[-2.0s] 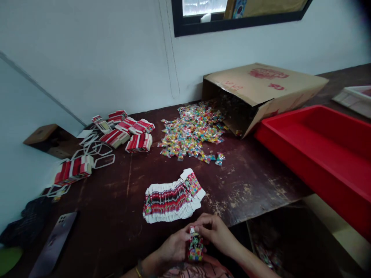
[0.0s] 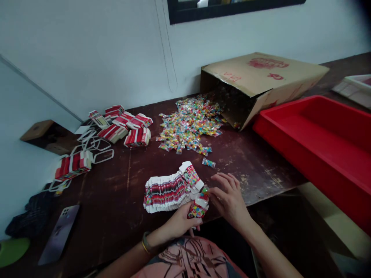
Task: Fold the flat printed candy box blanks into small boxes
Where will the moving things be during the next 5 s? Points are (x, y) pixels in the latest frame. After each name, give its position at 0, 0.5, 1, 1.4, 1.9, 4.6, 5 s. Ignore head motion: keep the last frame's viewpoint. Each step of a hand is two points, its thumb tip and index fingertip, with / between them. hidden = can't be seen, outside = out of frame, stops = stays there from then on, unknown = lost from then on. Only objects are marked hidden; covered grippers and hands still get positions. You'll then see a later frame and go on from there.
colorful printed candy box: (199, 207) (198, 211) (198, 209) (197, 206) (205, 214) hidden hidden
colorful printed candy box: (192, 176) (192, 176) (192, 176) (192, 176) (192, 176) (188, 227) (186, 231)
left hand: (204, 221)/(203, 206) (199, 201)/(208, 209) (199, 199)/(204, 202) (201, 201)/(207, 201) (206, 213)/(212, 205) (186, 219)/(195, 224) (182, 226)/(192, 218)
right hand: (210, 194)/(208, 195) (203, 205)/(203, 200) (202, 202)/(199, 197) (206, 199)/(196, 200) (216, 205)/(208, 200) (185, 223)/(187, 226) (184, 217)/(180, 219)

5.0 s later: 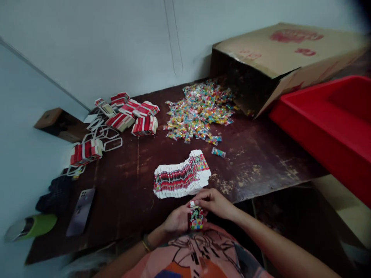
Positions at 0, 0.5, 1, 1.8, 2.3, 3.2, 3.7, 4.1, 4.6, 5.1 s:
colorful printed candy box: (197, 217) (189, 217) (182, 196) (206, 194) (207, 195) (210, 199) (213, 198) hidden hidden hidden
colorful printed candy box: (201, 163) (201, 163) (201, 163) (201, 163) (201, 163) (201, 163) (201, 163) (201, 163) (198, 163) (201, 202)
small clear candy packet: (219, 153) (216, 152) (222, 191) (214, 187) hidden hidden hidden hidden hidden hidden
left hand: (192, 212)/(201, 205) (194, 209)/(196, 203) (184, 200)/(187, 195) (208, 205)/(209, 189) (204, 183)/(210, 189) (211, 197)/(216, 190) (213, 195)/(218, 188) (199, 193)/(203, 189) (190, 182)/(197, 181) (208, 209)/(209, 208)
right hand: (195, 204)/(190, 206) (210, 173)/(204, 169) (227, 207)/(219, 197) (215, 188)/(211, 188) (217, 191)/(212, 185) (214, 188)/(208, 187) (222, 190)/(215, 185) (226, 178)/(221, 173) (202, 175)/(196, 172) (205, 196)/(207, 195)

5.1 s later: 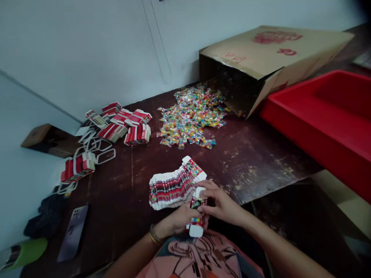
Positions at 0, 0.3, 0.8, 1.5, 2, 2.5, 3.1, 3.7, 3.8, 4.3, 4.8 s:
colorful printed candy box: (197, 212) (199, 208) (203, 217) (205, 233) (203, 231) (198, 230) (188, 194) (197, 206) (195, 207) (200, 209) (208, 210)
small clear candy packet: hidden hidden hidden hidden hidden hidden (223, 178) (204, 194) (201, 200) hidden hidden
left hand: (204, 220)/(205, 219) (209, 216)/(207, 212) (205, 210)/(199, 199) (203, 221)/(204, 201) (200, 229)/(205, 204) (198, 232)/(206, 210) (196, 199)/(193, 191) (204, 216)/(203, 201) (204, 217)/(201, 202) (197, 195)/(207, 201) (208, 205)/(211, 203)
right hand: (200, 207)/(202, 205) (206, 209)/(208, 213) (208, 207)/(205, 200) (204, 217)/(206, 222) (203, 215)/(199, 217) (208, 167)/(203, 162) (222, 179)/(223, 176) (205, 201)/(201, 196) (203, 202)/(199, 198) (207, 199)/(206, 194) (210, 206)/(205, 197)

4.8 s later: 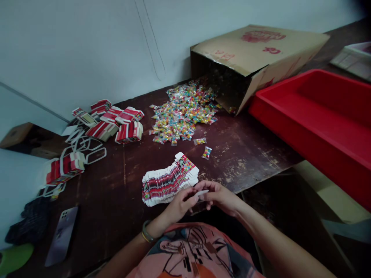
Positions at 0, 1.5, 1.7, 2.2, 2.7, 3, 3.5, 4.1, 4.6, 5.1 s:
colorful printed candy box: (187, 164) (185, 164) (186, 164) (181, 190) (187, 205) (191, 214) (193, 222) (194, 228) (188, 226) (190, 228)
left hand: (198, 197)/(202, 196) (190, 198)/(195, 194) (182, 200)/(186, 195) (187, 191)/(191, 186) unknown
right hand: (201, 198)/(196, 190) (187, 171)/(188, 159) (187, 168)/(187, 158) (191, 192)/(187, 179) (187, 214)/(191, 213) (194, 203)/(194, 202) (201, 206)/(198, 205) (191, 217)/(189, 218) (187, 218)/(180, 216) (193, 220)/(184, 215)

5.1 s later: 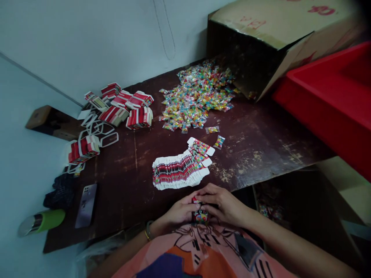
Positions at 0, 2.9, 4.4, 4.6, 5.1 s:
colorful printed candy box: (201, 213) (213, 192) hidden hidden hidden
colorful printed candy box: (201, 147) (201, 147) (201, 147) (198, 145) (200, 175)
left hand: (201, 208)/(206, 191) (212, 183)/(220, 184) (203, 179)/(207, 178) (201, 183)/(206, 181) (209, 175)/(208, 167)
right hand: (203, 206)/(194, 200) (224, 189)/(216, 181) (213, 158)/(212, 149) (201, 149)/(201, 139) (212, 184)/(209, 175)

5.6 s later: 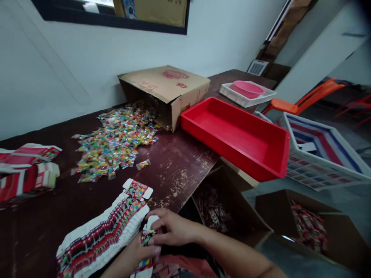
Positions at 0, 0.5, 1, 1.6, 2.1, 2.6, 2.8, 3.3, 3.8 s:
colorful printed candy box: (147, 246) (151, 250) (148, 266) (143, 272) outside (125, 246) (138, 240) (133, 241) (142, 246)
small clear candy packet: (143, 164) (143, 164) (143, 164) (143, 164) (142, 168) (170, 202) (157, 233) hidden hidden
left hand: (161, 251)/(160, 249) (154, 233)/(149, 225) (149, 249)/(153, 235) (144, 266)/(156, 233) outside/(142, 243) (129, 247)/(134, 229) (146, 242)/(150, 224) (141, 240)/(148, 224) (149, 236)/(157, 232)
right hand: (151, 248)/(155, 243) (155, 235)/(157, 225) (156, 250)/(156, 244) (144, 251)/(140, 257) (145, 181)/(139, 177) (169, 207)/(168, 203) (156, 228)/(160, 225) (143, 228)/(140, 232) (145, 239)/(140, 238)

